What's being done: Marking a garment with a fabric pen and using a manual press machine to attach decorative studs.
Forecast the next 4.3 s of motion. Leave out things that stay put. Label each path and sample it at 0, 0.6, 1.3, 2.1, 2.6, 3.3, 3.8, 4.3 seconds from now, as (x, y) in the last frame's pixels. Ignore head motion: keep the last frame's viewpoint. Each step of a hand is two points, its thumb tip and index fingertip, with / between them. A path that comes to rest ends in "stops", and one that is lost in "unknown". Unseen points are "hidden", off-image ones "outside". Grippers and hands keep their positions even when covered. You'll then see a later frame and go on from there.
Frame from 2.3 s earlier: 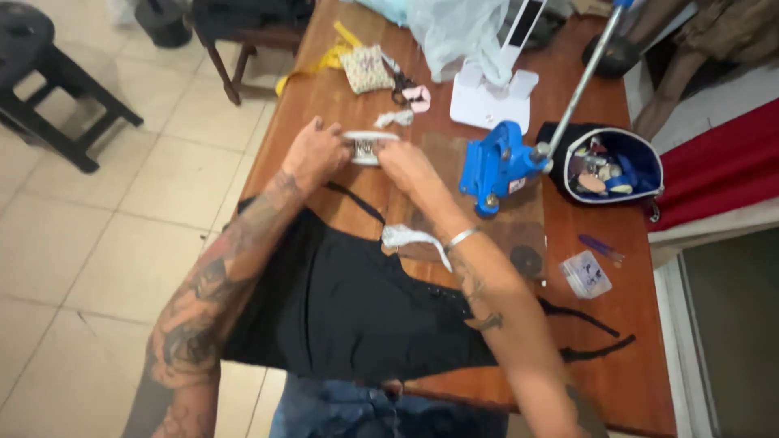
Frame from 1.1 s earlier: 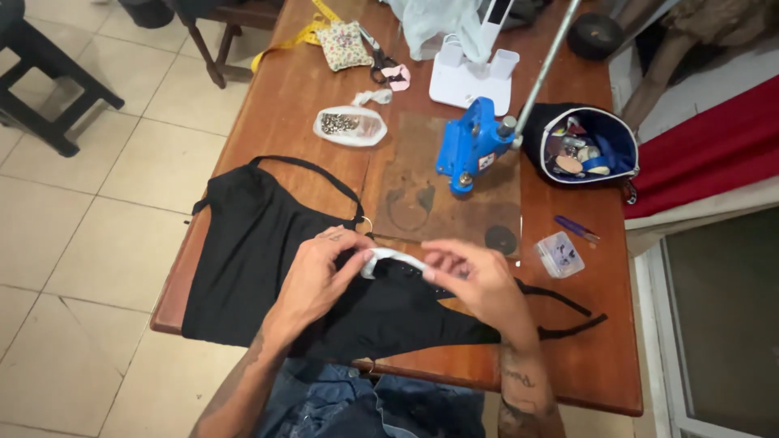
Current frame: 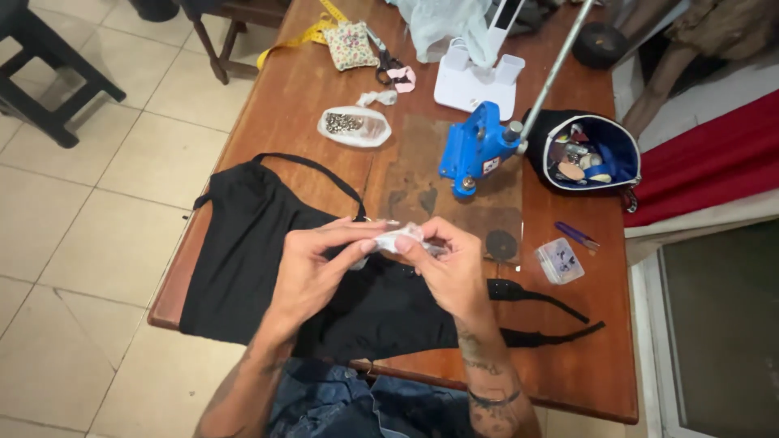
plastic bag of metal studs: (354, 125) (354, 125) (354, 125) (354, 125) (354, 125) (354, 125) (353, 122) (314, 126)
crumpled translucent plastic bag: (398, 241) (376, 235) (395, 257) (403, 255) (395, 247) (397, 185) (411, 121) (392, 120)
left hand: (377, 244)/(387, 235) (341, 215)/(334, 201) (363, 282)/(356, 287) (371, 271)/(368, 264) (367, 264)/(367, 250) (361, 195)/(365, 193) (337, 134)/(343, 127) (371, 146)/(381, 142)
right hand: (397, 240)/(406, 241) (407, 231)/(412, 229) (407, 250)/(434, 192) (420, 245)/(420, 223) (418, 236)/(415, 224) (392, 187)/(397, 174) (406, 121)/(414, 118) (389, 121)/(396, 113)

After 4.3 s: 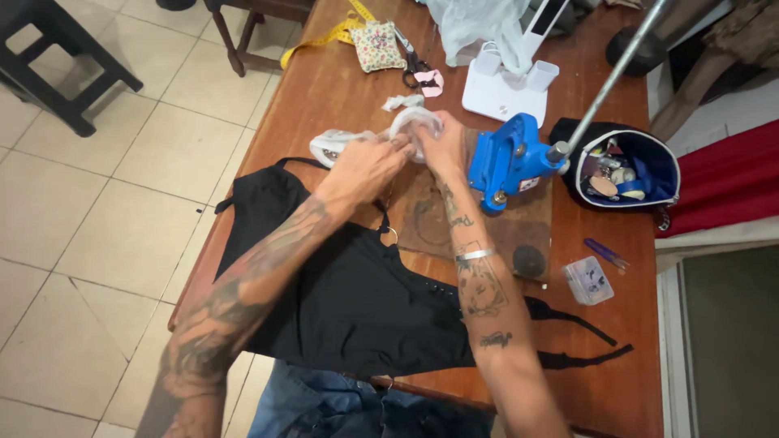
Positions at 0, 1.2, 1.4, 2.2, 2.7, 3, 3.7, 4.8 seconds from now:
crumpled translucent plastic bag: (414, 127) (410, 138) (411, 140) (402, 150) (413, 155) (509, 254) (684, 234) (712, 255)
clear plastic box lid: (588, 280) (588, 280) (588, 280) (588, 280) (588, 280) (588, 280) (588, 280) (619, 300)
small clear box of parts: (588, 282) (588, 282) (588, 282) (588, 282) (588, 282) (588, 282) (588, 282) (601, 326)
left hand: (396, 157)/(407, 153) (388, 157)/(385, 161) (390, 155)/(391, 154) (385, 172)/(391, 167) (386, 179)/(389, 174) (455, 272)/(450, 272) (597, 231)/(594, 238) (612, 318)/(599, 296)
right hand: (414, 130)/(421, 122) (413, 162)/(401, 161) (413, 167)/(405, 159) (404, 163)/(393, 161) (398, 175)/(389, 166) (472, 274)/(470, 259) (644, 241)/(629, 231) (595, 353)/(655, 316)

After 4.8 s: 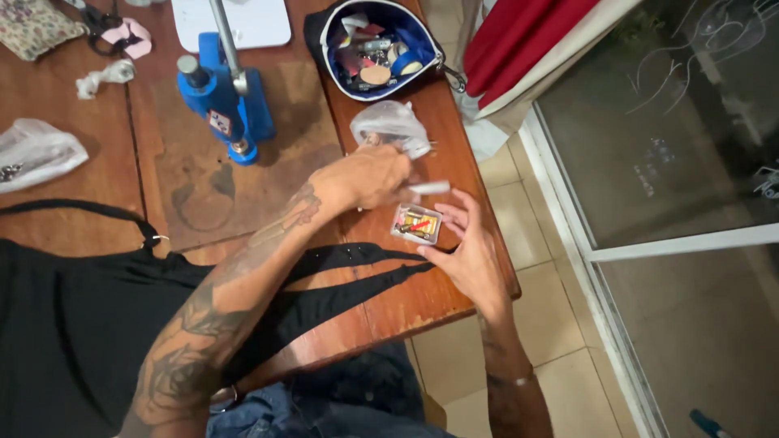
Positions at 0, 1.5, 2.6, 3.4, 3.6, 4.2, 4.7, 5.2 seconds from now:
clear plastic box lid: (427, 189) (414, 167) stops
left hand: (420, 212)/(409, 194) (373, 293)/(397, 256) (374, 267)/(398, 225) (426, 235)/(426, 205) (427, 233)/(431, 205) (389, 255)/(409, 230) (384, 259)/(408, 229) (382, 256)/(407, 231)
right hand: (418, 252)/(456, 189) (426, 231)/(429, 226) (430, 229)/(433, 218) (427, 226)/(432, 213) (428, 220)/(431, 209) (423, 230)/(415, 223) (421, 227)/(414, 225) (414, 225)/(412, 222)

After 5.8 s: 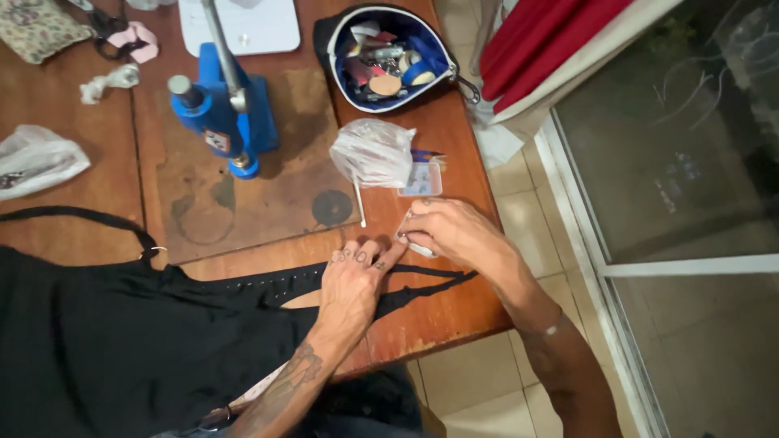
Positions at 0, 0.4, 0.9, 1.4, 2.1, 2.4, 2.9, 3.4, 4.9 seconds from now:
small brass press dies: hidden (429, 206) (349, 227) (286, 280) hidden hidden hidden hidden hidden
round metal press die: (241, 162) (241, 162) (241, 162) (241, 162) (241, 162) (230, 151) (226, 172) (117, 162) (137, 165)
left hand: (381, 267)/(408, 243) (381, 263)/(406, 238) (250, 289)/(250, 272) (54, 387)/(53, 372) (237, 175)/(228, 155) (240, 164)/(213, 158) (239, 190)/(211, 173) (104, 170)/(100, 150) (132, 171)/(127, 158)
right hand: (406, 239)/(409, 238) (430, 217)/(427, 209) (356, 221)/(340, 204) (326, 240)/(275, 207) (269, 171)/(278, 145) (285, 166)/(292, 146) (279, 165)/(282, 149) (229, 150)/(258, 165) (231, 160)/(254, 129)

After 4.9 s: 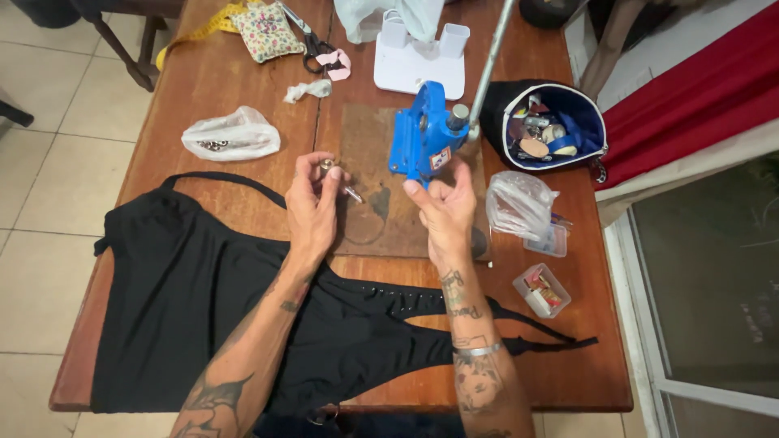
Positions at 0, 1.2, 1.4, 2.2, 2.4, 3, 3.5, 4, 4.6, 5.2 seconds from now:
small brass press dies: hidden hidden hidden hidden hidden (518, 286) (483, 262) (424, 197) (415, 178) (424, 175)
round metal press die: (327, 165) (329, 165) (329, 165) (470, 266) (549, 294) hidden hidden hidden hidden hidden
left hand: (333, 169)/(331, 158) (335, 168)/(333, 157) (335, 168)/(333, 156) (474, 274)/(480, 258) (554, 305)/(566, 294) (461, 263)/(473, 252) (384, 210)/(394, 201) (430, 205)/(431, 183) (420, 187)/(413, 171) (423, 181)/(421, 164)
right hand: (409, 181)/(432, 161) (417, 176)/(426, 178) (413, 168)/(437, 174) (639, 333)/(624, 322) (611, 352)/(611, 339) (539, 274)/(521, 269) (490, 235)/(485, 224) (444, 180)/(420, 202) (415, 196)/(419, 183) (426, 177)/(430, 168)

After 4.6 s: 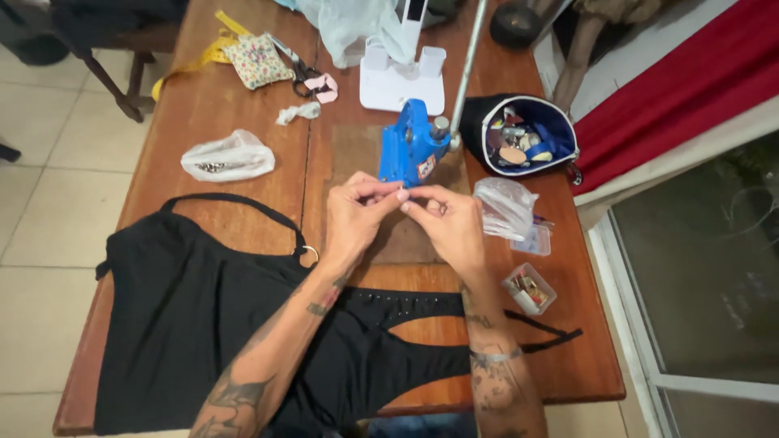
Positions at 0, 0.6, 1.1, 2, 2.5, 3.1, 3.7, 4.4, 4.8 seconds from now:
left hand: (408, 199)/(401, 185) (411, 193)/(408, 178) (398, 193)/(408, 173) (365, 188)/(377, 170) (366, 191)/(382, 177) stops
right hand: (404, 209)/(408, 196) (414, 190)/(416, 182) (406, 193)/(413, 183) (411, 190)/(407, 193) (405, 193)/(414, 177) (403, 190)/(417, 184) (419, 190)/(414, 183) (398, 191)/(426, 169) (412, 191)/(415, 181)

